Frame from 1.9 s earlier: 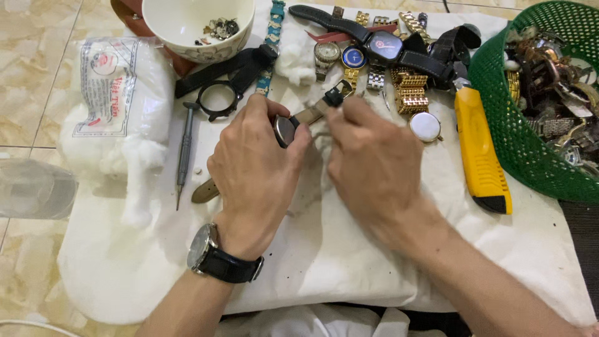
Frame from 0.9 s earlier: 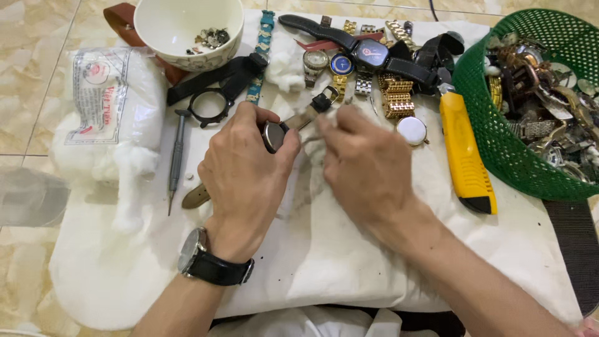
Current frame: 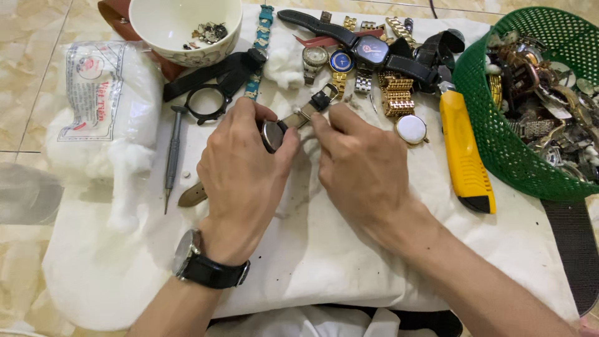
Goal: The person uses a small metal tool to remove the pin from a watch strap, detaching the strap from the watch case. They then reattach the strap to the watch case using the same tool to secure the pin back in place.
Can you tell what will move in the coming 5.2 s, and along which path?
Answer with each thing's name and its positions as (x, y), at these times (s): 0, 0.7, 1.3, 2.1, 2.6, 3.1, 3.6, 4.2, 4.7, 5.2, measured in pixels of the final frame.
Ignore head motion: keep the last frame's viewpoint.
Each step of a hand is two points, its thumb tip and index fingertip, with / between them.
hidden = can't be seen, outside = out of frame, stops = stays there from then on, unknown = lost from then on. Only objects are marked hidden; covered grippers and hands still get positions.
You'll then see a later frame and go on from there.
wristwatch with black and tan leather strap: (271, 136) (268, 142) (269, 143) (269, 147) (270, 147) (268, 149) (268, 151) (272, 146) (271, 139) (273, 140)
curved metal tweezers: (307, 117) (303, 127) (298, 131) (309, 135) (299, 124) (306, 117) (302, 134) (309, 137) (317, 131) (320, 138)
left hand: (291, 129)/(267, 124) (291, 139)/(272, 129) (292, 139)/(278, 128) (296, 139)/(289, 134) (291, 139)/(287, 128) (292, 138)/(287, 135) (289, 139)/(289, 131) (288, 140)/(290, 127) (292, 136)/(292, 111) (296, 132)/(296, 121)
right hand: (319, 137)/(312, 114) (322, 137)/(308, 125) (324, 147)/(303, 131) (331, 149)/(314, 133) (319, 148)/(305, 121) (327, 134)/(311, 119) (329, 152)/(309, 131) (337, 150)/(316, 135) (324, 140)/(314, 127) (327, 140)/(318, 144)

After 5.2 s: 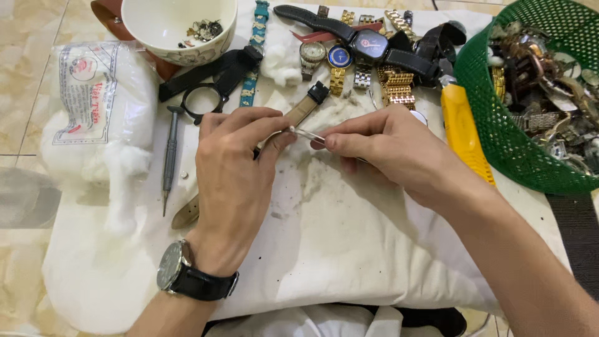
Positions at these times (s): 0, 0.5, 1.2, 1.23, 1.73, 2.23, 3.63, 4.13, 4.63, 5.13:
wristwatch with black and tan leather strap: (269, 141) (271, 146) (278, 138) (278, 138) (283, 138) (282, 134) (293, 127) (293, 135) (290, 134) (281, 139)
curved metal tweezers: (316, 138) (332, 140) (357, 134) (357, 135) (354, 142) (362, 132) (380, 135) (380, 135) (380, 135) (358, 134)
left hand: (291, 132)/(292, 121) (291, 133)/(296, 119) (305, 126)/(294, 117) (306, 127)/(294, 119) (311, 133)/(308, 109) (315, 127)/(306, 101) (317, 125)/(318, 114) (316, 127)/(317, 116) (313, 124)/(319, 109) (307, 136)/(308, 103)
right hand: (323, 140)/(314, 144) (340, 134)/(331, 154) (346, 138)/(345, 122) (345, 139)/(343, 123) (342, 139)/(336, 130) (357, 134)/(354, 124) unknown

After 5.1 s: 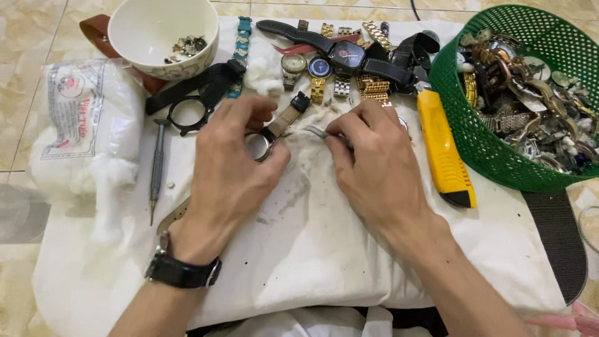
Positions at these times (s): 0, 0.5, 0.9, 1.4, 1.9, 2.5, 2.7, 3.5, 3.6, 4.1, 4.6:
curved metal tweezers: (332, 139) (320, 135) (323, 132) (326, 133) (319, 125) (306, 109) (308, 116) (308, 117) (308, 117) (313, 121) (310, 130)
left hand: (283, 141)/(283, 110) (283, 135)/(286, 124) (284, 134)/(287, 123) (288, 129)/(288, 123) (275, 139)/(257, 124) (272, 132)/(261, 131) (274, 130)/(260, 133) (276, 130)/(268, 128) (277, 129)/(268, 127) (271, 130)/(266, 122) (272, 126)/(267, 124)
right hand: (332, 136)/(334, 132) (320, 139)/(317, 128) (327, 137)/(324, 128) (332, 137)/(324, 126) (323, 128)/(319, 125) (326, 129)/(324, 129) (322, 131)/(320, 134) (316, 142)/(316, 145) (322, 133)/(322, 139) (328, 130)/(325, 135) (317, 138)/(314, 137)

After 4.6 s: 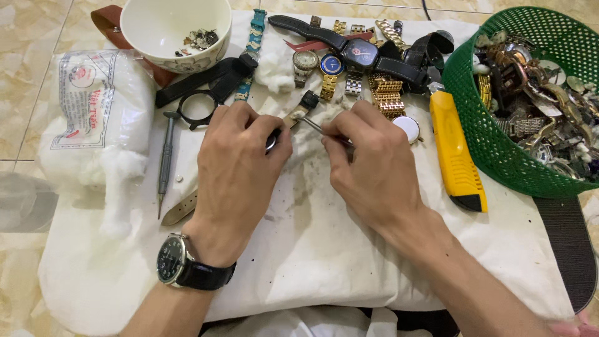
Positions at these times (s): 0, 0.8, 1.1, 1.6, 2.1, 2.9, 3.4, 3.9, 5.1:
wristwatch with black and tan leather strap: (272, 139) (269, 134) (268, 133) (268, 140) (274, 131) (279, 129) (286, 122) stops
curved metal tweezers: (323, 131) (320, 126) (324, 130) (321, 117) (313, 121) hidden hidden (304, 130) (319, 118)
left hand: (284, 125)/(279, 124) (290, 122)/(289, 113) (290, 121)/(288, 114) (280, 130)/(277, 125) (283, 120)/(274, 126) (284, 124)/(278, 134) (285, 122)/(279, 136) (286, 120)/(283, 142) (287, 122)/(283, 146)
right hand: (328, 139)/(326, 137) (329, 135)/(328, 129) (332, 135)/(331, 134) (334, 126)/(337, 133) (326, 130)/(329, 137) (325, 133)/(326, 139) (312, 136)/(322, 145) (325, 139)/(324, 143) (334, 131)/(334, 137)

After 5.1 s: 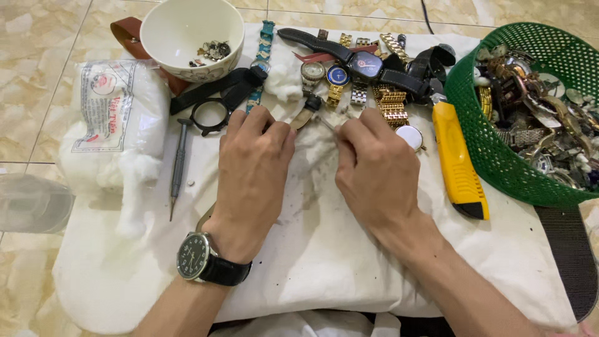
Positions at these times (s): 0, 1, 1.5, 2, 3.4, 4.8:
wristwatch with black and tan leather strap: (297, 124) (296, 124) (297, 123) (296, 124) (277, 140) (275, 144)
curved metal tweezers: (328, 124) (313, 137) hidden hidden (304, 127) hidden
left hand: (298, 128)/(293, 150) (297, 127)/(293, 142) (297, 129)/(298, 148) (296, 133)/(281, 138) (293, 133)/(285, 127) (287, 143)/(264, 106)
right hand: (343, 137)/(343, 143) (330, 148)/(330, 153) (340, 146)/(337, 152) (338, 141)/(336, 146) (321, 136)/(324, 142) (321, 141)/(321, 143)

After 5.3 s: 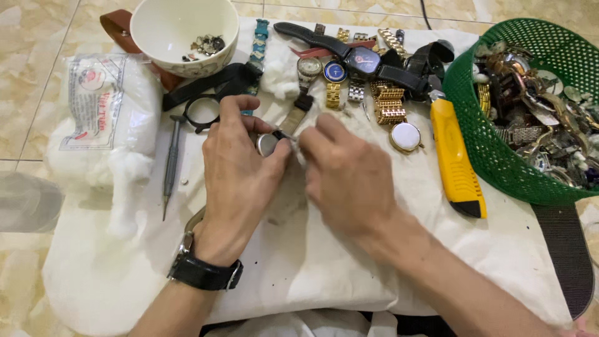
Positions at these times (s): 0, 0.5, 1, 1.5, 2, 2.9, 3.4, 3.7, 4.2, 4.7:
wristwatch with black and tan leather strap: (268, 144) (269, 141) (269, 141) (272, 146) (289, 132) (285, 167) stops
curved metal tweezers: (292, 139) (294, 136) (314, 125) (335, 114) (333, 131) (341, 105) (364, 101) (339, 109) (343, 97) (336, 89)
left hand: (281, 143)/(258, 104) (282, 142)/(259, 106) (283, 142)/(260, 107) (288, 145)/(274, 116) (309, 129)/(303, 108) (318, 102)/(323, 110) (310, 95)/(319, 95) (317, 98)/(326, 108) (312, 94)/(310, 81) (312, 94)/(308, 80)
right hand: (312, 148)/(315, 154) (315, 145)/(316, 149) (327, 137)/(327, 142) (346, 132)/(342, 140) (343, 138)/(346, 145) (355, 114)/(353, 122) (367, 112)/(364, 117) (340, 112)/(343, 120) (349, 98)/(350, 110) (350, 95)/(350, 110)

